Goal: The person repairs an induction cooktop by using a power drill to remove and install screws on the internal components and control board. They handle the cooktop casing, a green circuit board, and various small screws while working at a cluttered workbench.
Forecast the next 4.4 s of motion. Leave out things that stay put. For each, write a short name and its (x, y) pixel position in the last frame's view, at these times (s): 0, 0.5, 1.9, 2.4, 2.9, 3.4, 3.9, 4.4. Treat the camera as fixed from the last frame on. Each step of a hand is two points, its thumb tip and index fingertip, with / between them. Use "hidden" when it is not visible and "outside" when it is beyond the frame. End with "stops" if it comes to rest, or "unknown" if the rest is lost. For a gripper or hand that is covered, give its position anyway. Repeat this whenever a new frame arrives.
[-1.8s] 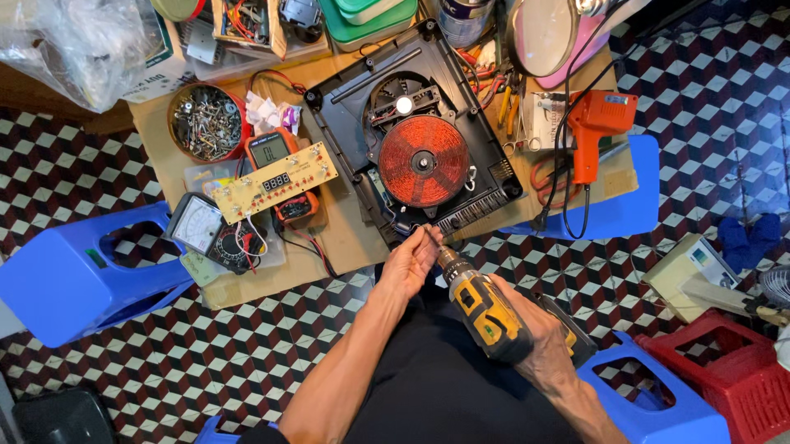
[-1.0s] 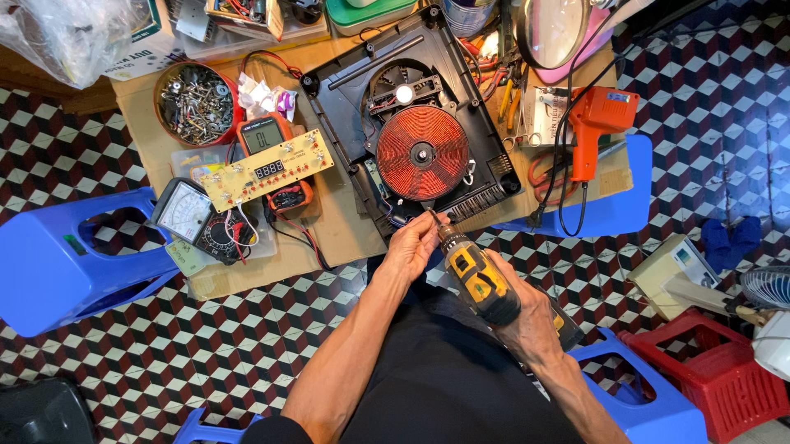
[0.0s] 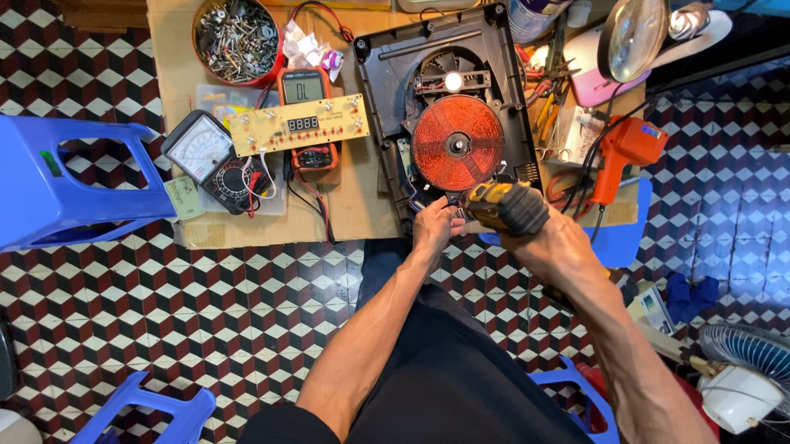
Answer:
yellow and black cordless drill: (512, 212) (511, 193) (511, 198) (538, 202) (670, 287) (665, 313) (643, 254) (639, 250)
left hand: (447, 210)/(448, 198) (448, 199)/(453, 193) (451, 201)/(454, 203) (448, 206)/(456, 207) (444, 201)/(439, 206) (557, 225)/(551, 212) (642, 246)/(657, 206) (616, 227)/(623, 205)
right hand: (504, 230)/(509, 209) (512, 216)/(514, 198) (506, 212)/(499, 184) (518, 215)/(485, 172) (600, 289)/(610, 275) (642, 299)/(629, 295) (619, 247)/(607, 248) (618, 282)/(618, 283)

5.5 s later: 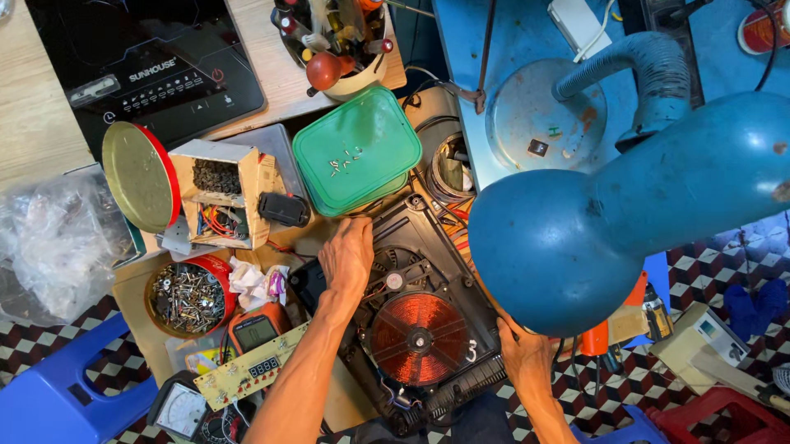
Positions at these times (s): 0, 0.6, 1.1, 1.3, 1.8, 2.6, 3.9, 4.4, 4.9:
yellow and black cordless drill: (654, 321) (654, 321) (654, 321) (654, 321) (656, 328) (537, 427) (482, 315) (495, 377) outside
left hand: (370, 225)/(367, 218) (406, 225)/(399, 215) (424, 256)/(416, 251) (429, 300)/(422, 288) (480, 343)/(459, 318) (411, 326)/(403, 301) (410, 278)/(409, 261) (409, 256)/(422, 254) (400, 306)/(404, 305)
right hand: (501, 322)/(502, 308) (495, 318)/(497, 316) (630, 363)/(617, 369) (630, 347)/(636, 349) (611, 333)/(615, 330) outside/(527, 427) (469, 348)/(488, 325) (468, 405)/(483, 384) outside

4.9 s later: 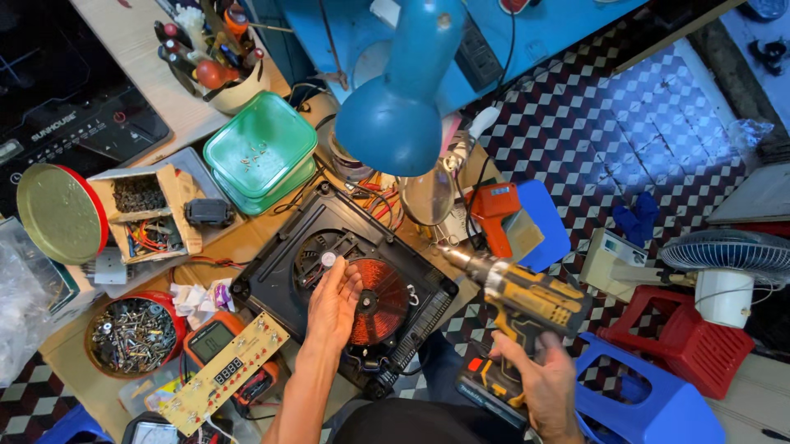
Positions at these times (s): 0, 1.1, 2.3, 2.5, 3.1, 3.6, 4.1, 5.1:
yellow and black cordless drill: (521, 314) (561, 208) (557, 193) stops
left hand: (337, 262)/(343, 263) (442, 289)/(441, 281) (466, 257)/(474, 256) (469, 258)/(479, 259) (437, 276)/(450, 282) (332, 323)/(365, 312) (311, 317)/(331, 322) (244, 389)/(245, 375)
right hand: (501, 338)/(506, 324) (554, 213)/(548, 212) (569, 208)/(566, 213) (592, 217)/(584, 216) (453, 291)/(447, 281) (387, 298)/(378, 295) (393, 323)/(391, 306) (304, 318)/(307, 313)

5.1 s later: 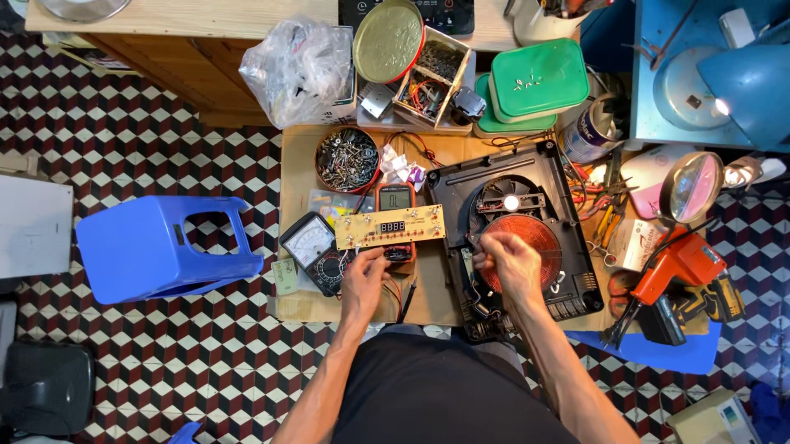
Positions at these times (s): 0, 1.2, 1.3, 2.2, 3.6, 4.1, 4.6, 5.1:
cream control circuit board with digit display: (390, 227) (396, 224) (395, 227) (372, 178) (419, 71) (451, 68) outside outside
black glass cooktop top panel: (413, 12) (413, 12) (413, 12) (413, 12) outside outside outside outside
left hand: (382, 259)/(383, 251) (360, 237)/(371, 199) (358, 238)/(369, 204) (408, 231)/(375, 201) (355, 17)/(332, 37) (388, 7)/(360, 13) (379, 12)/(372, 32) outside/(364, 8)
right hand: (487, 238)/(484, 238) (454, 223)/(452, 215) (456, 220)/(454, 215) (543, 112)/(530, 131) (415, 68)/(407, 70) (447, 65)/(442, 75) outside outside

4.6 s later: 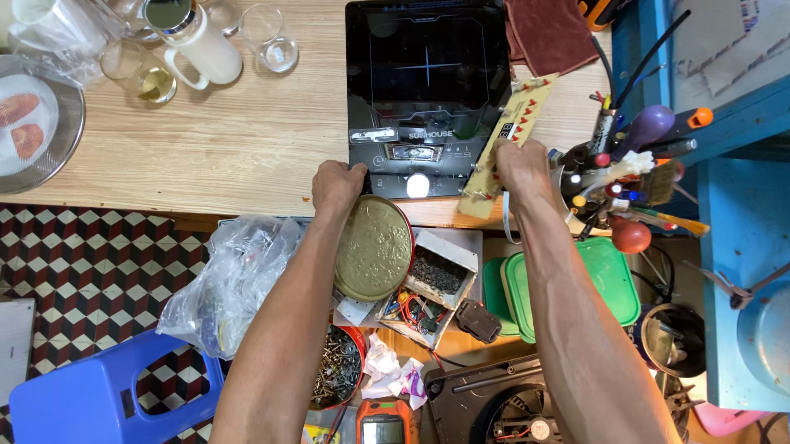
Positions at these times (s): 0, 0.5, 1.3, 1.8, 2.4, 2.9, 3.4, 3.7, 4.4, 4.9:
cream control circuit board with digit display: (507, 142) (496, 139) (490, 194) outside outside outside outside outside outside outside
black glass cooktop top panel: (427, 92) (422, 87) (371, 88) (231, 426) outside outside outside (519, 436) (545, 429) (540, 413)
left hand: (364, 167)/(356, 187) (369, 148)/(347, 160) (275, 146)/(281, 128) outside outside outside outside outside outside outside
right hand: (499, 146)/(496, 153) (496, 136)/(491, 149) (491, 192)/(490, 193) outside/(466, 439) outside outside outside outside outside outside

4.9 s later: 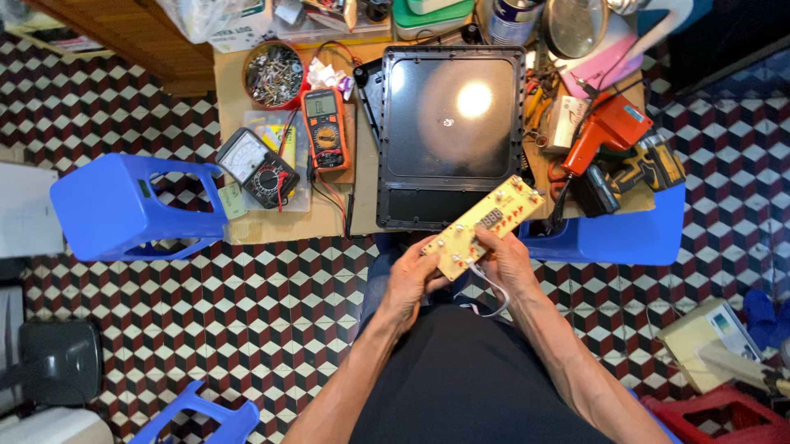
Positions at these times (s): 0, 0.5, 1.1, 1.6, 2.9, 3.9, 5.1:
cream control circuit board with digit display: (483, 226) (475, 205) (468, 203) (469, 209) (461, 207) (459, 204) (452, 207)
left hand: (437, 253)/(440, 237) (413, 212)/(425, 202) (410, 202)/(420, 192) (412, 206)/(424, 198) (433, 201)/(439, 202) (430, 190)/(436, 204) (402, 235)/(414, 219)
right hand: (482, 232)/(478, 226) (504, 211)/(490, 207) (497, 216)/(484, 214) (508, 223)/(500, 219) (497, 207)/(490, 203) (496, 186)/(487, 184) (492, 209)/(484, 208)

